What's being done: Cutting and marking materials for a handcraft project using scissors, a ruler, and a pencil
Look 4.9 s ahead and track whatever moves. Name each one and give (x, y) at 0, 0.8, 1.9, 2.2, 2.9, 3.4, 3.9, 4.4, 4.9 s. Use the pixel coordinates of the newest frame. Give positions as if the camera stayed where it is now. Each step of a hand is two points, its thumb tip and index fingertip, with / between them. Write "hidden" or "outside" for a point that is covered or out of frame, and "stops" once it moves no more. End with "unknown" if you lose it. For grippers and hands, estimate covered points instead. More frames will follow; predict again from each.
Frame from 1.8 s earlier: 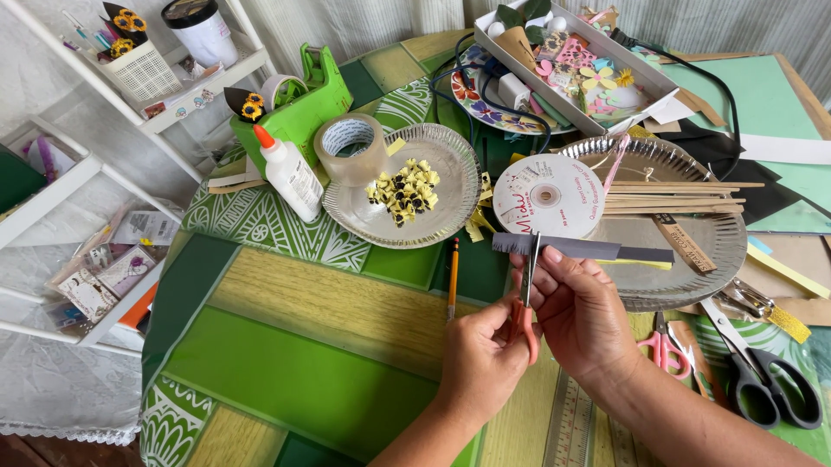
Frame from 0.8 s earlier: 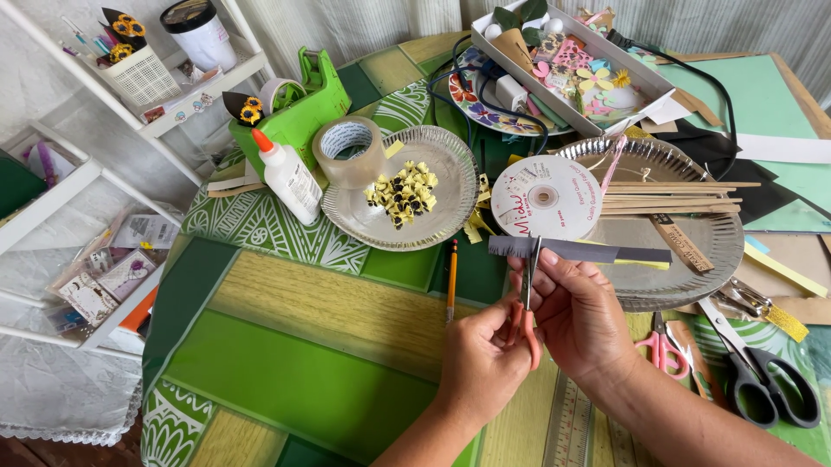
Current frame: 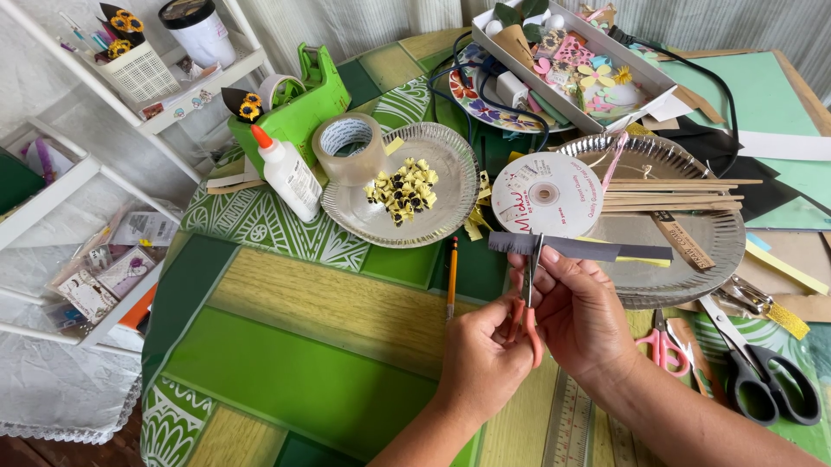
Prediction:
small coral-handled scissors: (528, 302) (528, 302) (526, 303) (525, 302) (526, 302) (526, 303) (524, 306) (433, 270) (470, 244)
gray fringed paper strip: (553, 246) (549, 245) (544, 246) (545, 245) (542, 245) (543, 246) (545, 244) (512, 272) (512, 310)
left hand: (534, 322)/(544, 331) (532, 326)/(535, 344) (531, 328)/(532, 346) (532, 320)/(533, 346) (533, 324)/(535, 339) (534, 325)/(538, 336) (530, 321)/(525, 343) (480, 281)/(459, 246) (483, 295)/(490, 249)
right hand: (545, 256)/(573, 284) (543, 255)/(564, 284) (547, 255)/(570, 283) (548, 254)/(559, 280) (544, 255)/(558, 285) (543, 255)/(556, 281) (548, 252)/(574, 283) (521, 284)/(521, 285) (534, 330)/(521, 324)

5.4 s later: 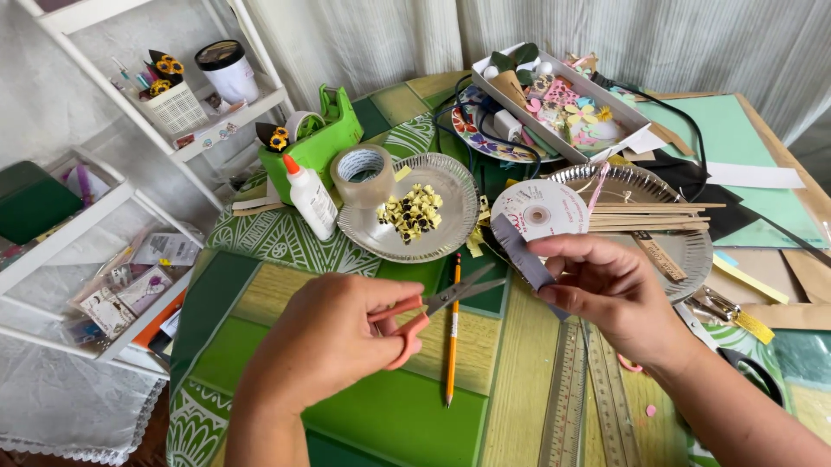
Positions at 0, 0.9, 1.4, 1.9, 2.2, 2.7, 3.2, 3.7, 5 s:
small coral-handled scissors: (427, 307) (464, 305) (464, 304) (466, 304) (465, 307) (462, 308) stops
gray fringed paper strip: (530, 266) (520, 274) (520, 274) (521, 276) stops
left hand: (411, 348)/(423, 298) (450, 329)/(441, 340) (454, 325)/(454, 311) (454, 325)/(459, 301) (444, 329)/(460, 304) (446, 331)/(458, 315) (445, 330)/(450, 329) (448, 331)/(456, 321) (440, 331)/(444, 331)
right hand: (549, 299)/(537, 251) (533, 309)/(521, 267) (535, 315)/(523, 267) (535, 314)/(520, 266) (538, 303)/(526, 271) stops

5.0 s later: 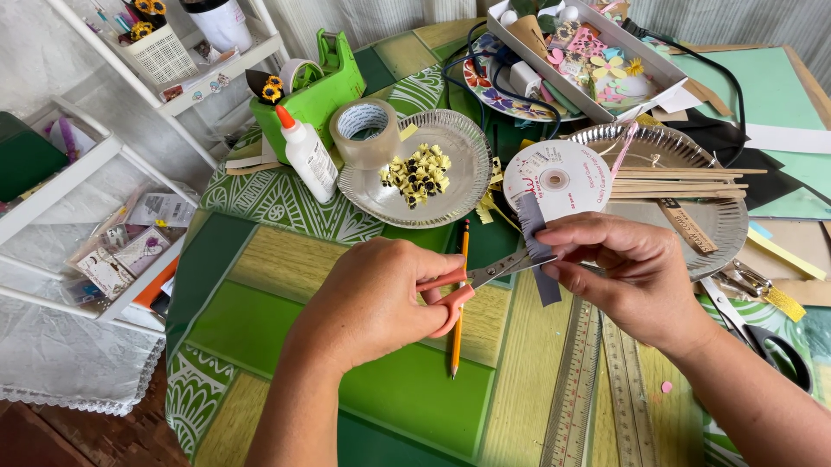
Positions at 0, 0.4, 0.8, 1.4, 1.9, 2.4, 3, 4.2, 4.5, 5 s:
left hand: (451, 302)/(454, 302) (454, 302)/(452, 307) (453, 302)/(459, 305) (452, 303)/(457, 303) (450, 307)/(439, 315) (455, 303)/(433, 313) (452, 310)/(445, 314) (451, 306)/(446, 318) (455, 307)/(465, 296) (459, 303)/(462, 298)

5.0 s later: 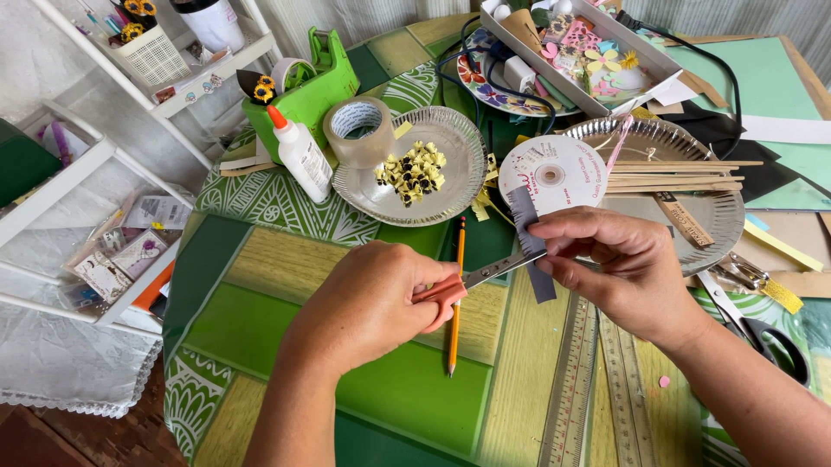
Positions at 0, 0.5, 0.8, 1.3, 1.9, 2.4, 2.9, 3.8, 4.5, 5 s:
left hand: (454, 300)/(457, 295) (459, 297)/(453, 296) (443, 307)/(440, 319) (447, 303)/(445, 316) (446, 306)/(454, 310) (445, 307)/(448, 314) (448, 307)/(456, 307) (447, 311)/(443, 320) (446, 305)/(456, 307) (446, 306)/(452, 307)

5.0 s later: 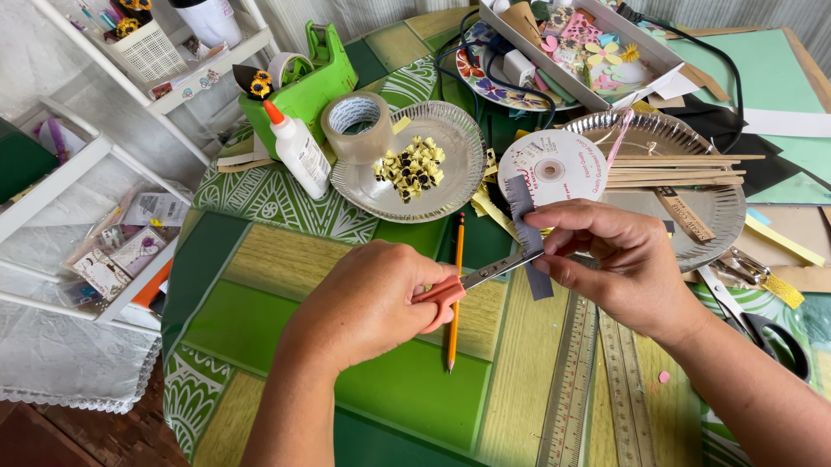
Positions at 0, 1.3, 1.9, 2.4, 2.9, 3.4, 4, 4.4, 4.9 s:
left hand: (445, 302)/(451, 304) (455, 310)/(455, 301) (445, 303)/(455, 305) (452, 308)/(428, 317) (453, 309)/(435, 316) (448, 304)/(457, 301) (445, 303)/(460, 297) (451, 309)/(438, 315) (449, 306)/(439, 314)

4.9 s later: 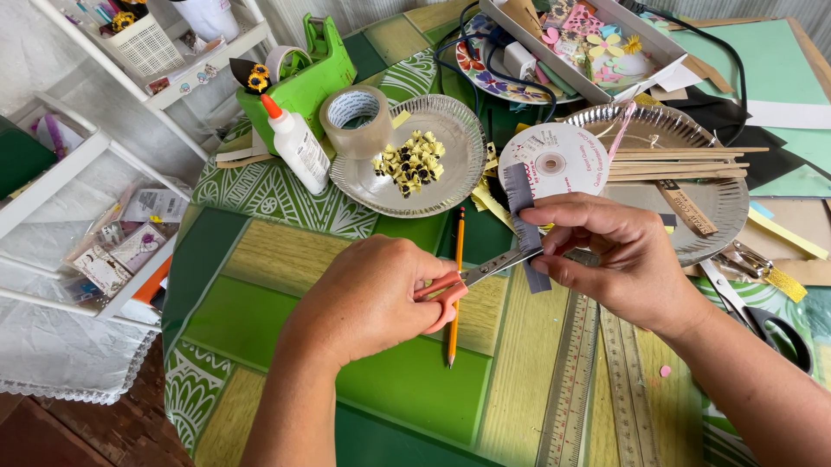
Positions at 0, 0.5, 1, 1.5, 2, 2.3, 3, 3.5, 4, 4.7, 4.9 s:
left hand: (449, 301)/(438, 308) (449, 305)/(436, 309) (450, 297)/(444, 304) (450, 298)/(439, 310) (449, 300)/(443, 313) (453, 308)/(415, 318) (447, 310)/(429, 314) (454, 308)/(430, 318) (454, 305)/(448, 302) (453, 302)/(441, 310) (449, 301)/(440, 311)

